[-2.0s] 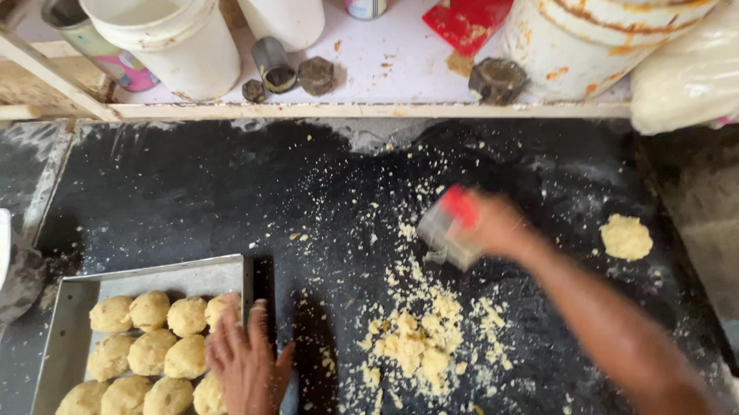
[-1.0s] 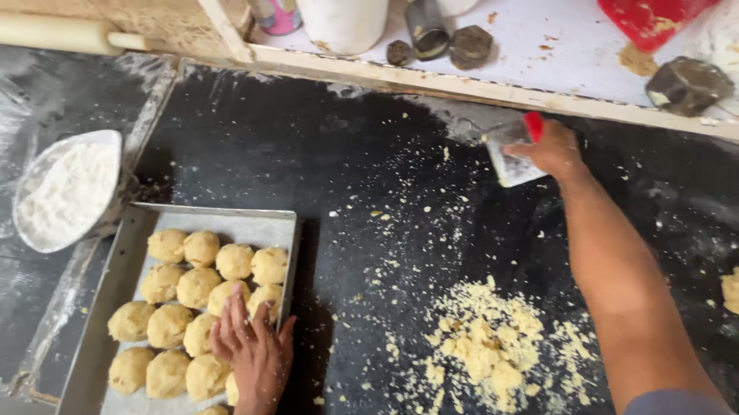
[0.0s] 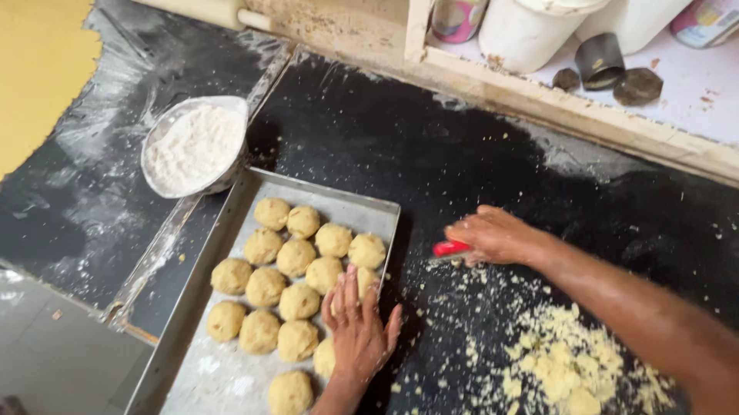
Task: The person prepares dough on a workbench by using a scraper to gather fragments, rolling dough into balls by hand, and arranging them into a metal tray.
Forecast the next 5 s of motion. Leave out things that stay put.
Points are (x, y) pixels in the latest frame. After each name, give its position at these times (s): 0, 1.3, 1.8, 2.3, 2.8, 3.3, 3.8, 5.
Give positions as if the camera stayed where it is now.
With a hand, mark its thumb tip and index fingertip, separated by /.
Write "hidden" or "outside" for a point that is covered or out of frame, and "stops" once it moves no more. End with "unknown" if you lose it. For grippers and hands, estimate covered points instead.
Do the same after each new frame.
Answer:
metal dough scraper with red handle: (453, 252) (410, 336) outside (477, 189) (502, 327) (525, 381) (530, 333) outside
crumbly yellow dough lump: (566, 363) (566, 363) (552, 366) (547, 387) (578, 397) outside (597, 407) (589, 410)
left hand: (396, 305)/(373, 280) outside outside outside outside/(413, 388) outside/(416, 414) outside outside
right hand: (469, 267)/(456, 241) (415, 330)/(407, 315) outside (474, 197)/(483, 169) (505, 310)/(507, 311) (523, 360)/(523, 362) (528, 314)/(526, 321) outside

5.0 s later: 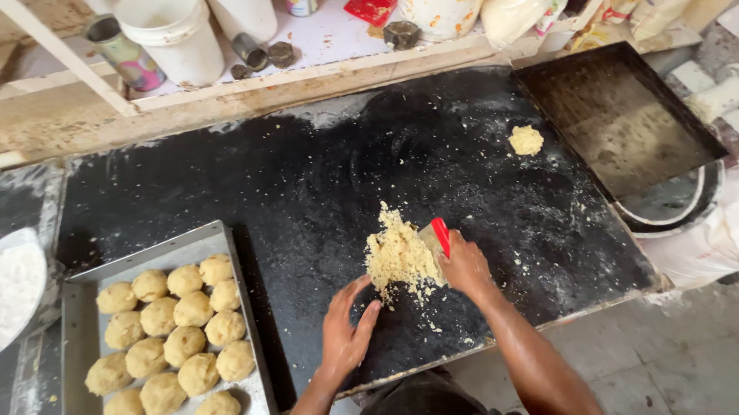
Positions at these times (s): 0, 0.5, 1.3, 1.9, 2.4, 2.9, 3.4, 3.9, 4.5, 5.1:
metal dough scraper with red handle: (435, 242) (432, 246) (415, 246) (390, 290) (419, 262) (457, 235) (516, 233) stops
crumbly yellow dough lump: (401, 256) (399, 264) (393, 264) (400, 253) (381, 248) (394, 257) (375, 255) (376, 268) (389, 296) (382, 213)
left hand: (375, 304)/(365, 280) (393, 240)/(411, 213) (355, 252)/(375, 236) (338, 252)/(351, 235) (383, 274)/(381, 253) (386, 291)/(388, 276) (313, 311)/(313, 296) (294, 325)/(303, 309) (296, 320)/(307, 304) (313, 319)/(321, 306)
right hand: (440, 253)/(453, 239) (435, 244)/(433, 230) (420, 254)/(428, 250) (400, 301)/(407, 285) (422, 263)/(422, 247) (460, 231)/(474, 217) (366, 271)/(371, 233) (377, 259)/(373, 252) (380, 295)/(383, 288) (372, 217)/(374, 214)

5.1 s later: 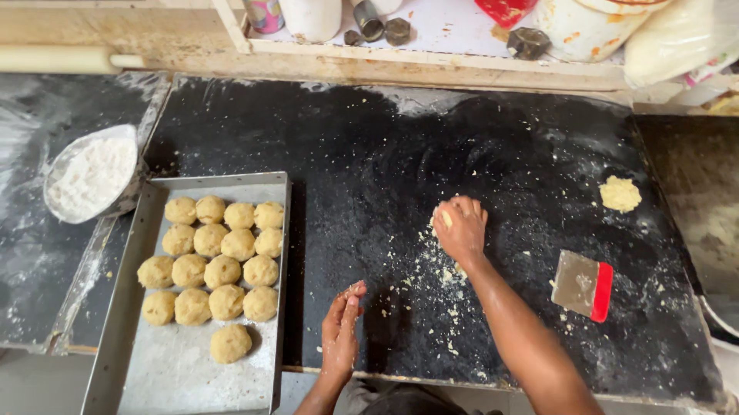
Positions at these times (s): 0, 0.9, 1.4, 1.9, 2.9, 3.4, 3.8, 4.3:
crumbly yellow dough lump: (450, 220) (435, 317) (410, 241) (436, 263) (488, 304) (463, 281) (435, 193) (424, 281)
left hand: (352, 300)/(362, 290) (363, 296)/(370, 283) (333, 298)/(340, 283) (329, 301)/(336, 287) (382, 286)/(392, 278) (359, 293)/(367, 281) (372, 303)/(374, 291) (369, 303)/(372, 291)
right hand: (436, 220)/(438, 217) (417, 314)/(418, 308) (397, 241)/(399, 235) (421, 268)/(432, 248) (464, 291)/(471, 291) (447, 268)/(452, 266) (420, 185)/(426, 182) (408, 271)/(413, 269)

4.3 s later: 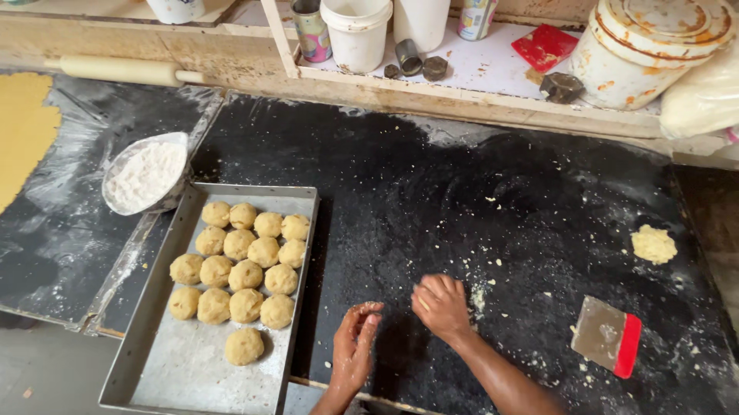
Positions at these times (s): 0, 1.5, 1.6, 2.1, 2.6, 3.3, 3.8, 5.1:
crumbly yellow dough lump: (430, 303) (429, 326) (422, 332) (435, 329) (431, 316) (423, 321) (415, 319) (412, 331)
left hand: (373, 318)/(378, 307) (408, 278)/(440, 291) (412, 280)/(437, 295) (407, 285)/(456, 300) (403, 279)/(444, 274) (423, 295)/(431, 292) (413, 296)/(420, 297) (413, 308)/(418, 309)
right hand: (416, 292)/(420, 292) (424, 327)/(423, 315) (415, 329)/(414, 317) (432, 341)/(432, 321) (441, 338)/(448, 307) (433, 343)/(436, 309) (450, 320)/(442, 307) (433, 327)/(424, 316)

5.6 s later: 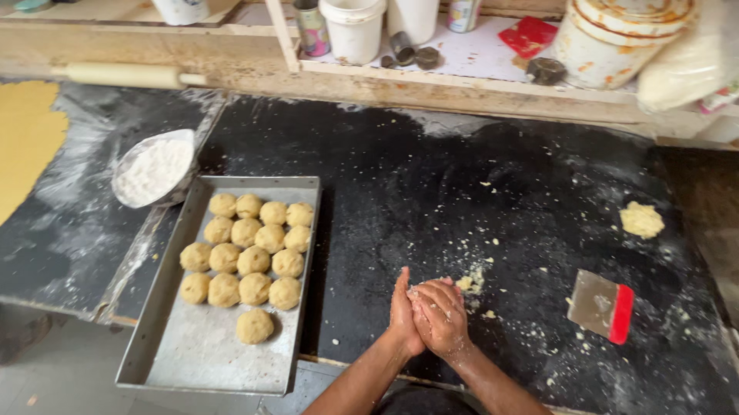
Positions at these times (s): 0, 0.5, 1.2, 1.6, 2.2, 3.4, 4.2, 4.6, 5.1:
crumbly yellow dough lump: (418, 311) (273, 304) (232, 324) stops
yellow dough ball: (254, 262) (254, 262) (254, 262) (258, 254) (320, 225) (440, 295) (408, 284) (231, 299) (198, 321)
left hand: (402, 270)/(450, 282) (271, 286)/(279, 282) (199, 308)/(194, 299) (178, 327)/(177, 318) (225, 309)/(229, 297) (425, 262)/(456, 269) (391, 247)/(421, 242) (245, 279)/(245, 277) (174, 300)/(160, 293)
right hand: (413, 303)/(412, 292) (431, 288)/(429, 278) (284, 272)/(277, 256) (266, 256)/(245, 251) (319, 232)/(313, 206) (446, 307)/(448, 281) (391, 302)/(405, 245) (337, 265)/(334, 250) (246, 246)/(210, 248)

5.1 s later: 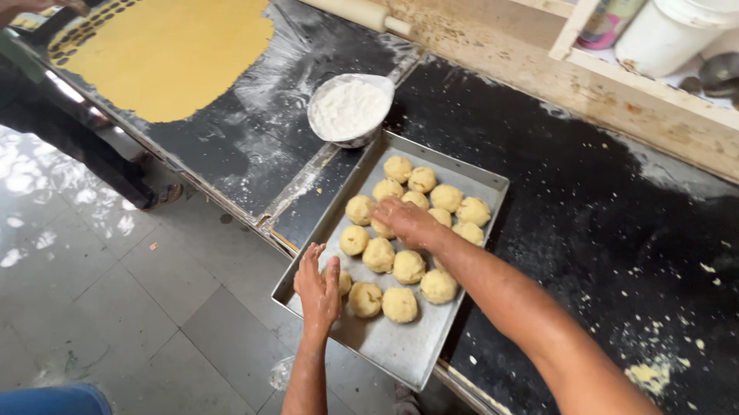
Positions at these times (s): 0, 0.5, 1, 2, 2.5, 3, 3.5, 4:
yellow dough ball: (383, 224) (465, 248) (662, 365) (636, 383) (624, 360) (609, 361) (417, 242) (406, 231)
left hand: (334, 260)/(321, 246) (398, 276)/(397, 260) (538, 318)/(540, 303) (587, 341)/(589, 334) (615, 322)/(667, 341) (583, 310)/(635, 317) (430, 227)/(436, 227) (394, 234)/(394, 223)
right hand: (402, 228)/(369, 215) (469, 259)/(469, 228) (651, 352)/(656, 352) (643, 378)/(651, 375) (682, 387)/(690, 358) (646, 379)/(650, 342) (573, 320)/(576, 303) (459, 219)/(466, 187)

